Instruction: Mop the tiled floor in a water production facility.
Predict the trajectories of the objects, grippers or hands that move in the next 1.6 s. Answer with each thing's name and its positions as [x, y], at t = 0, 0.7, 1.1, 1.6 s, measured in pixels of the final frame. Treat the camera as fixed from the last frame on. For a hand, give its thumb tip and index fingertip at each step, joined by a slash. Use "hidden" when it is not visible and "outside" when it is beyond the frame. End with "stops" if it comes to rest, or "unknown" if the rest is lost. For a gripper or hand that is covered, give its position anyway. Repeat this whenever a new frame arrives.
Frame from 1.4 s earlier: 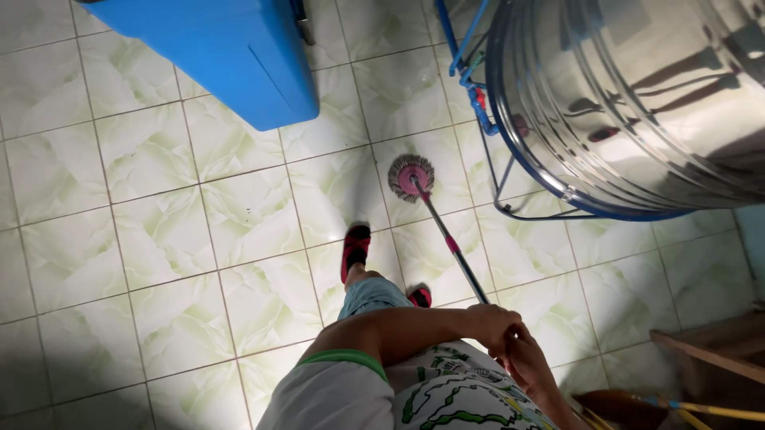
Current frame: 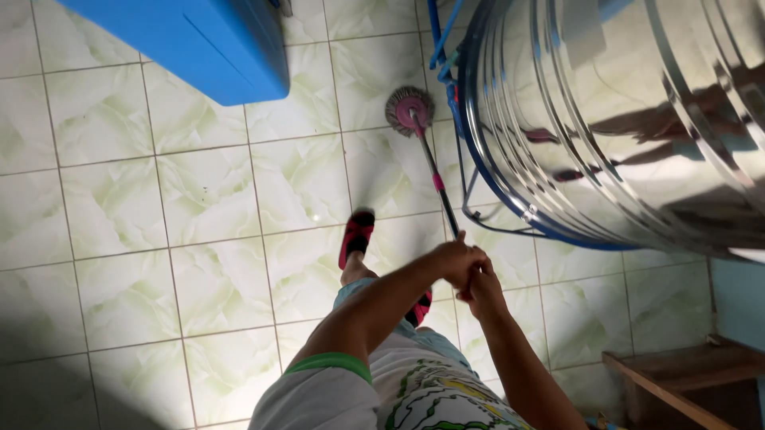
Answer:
pink round spin mop: [433, 167] [457, 252] [438, 248] [401, 369]
left hand: [464, 297]/[486, 273] [501, 390]/[522, 359] [483, 399]/[503, 363] outside
right hand: [471, 266]/[470, 252] [503, 345]/[497, 341] [463, 322]/[453, 324] outside

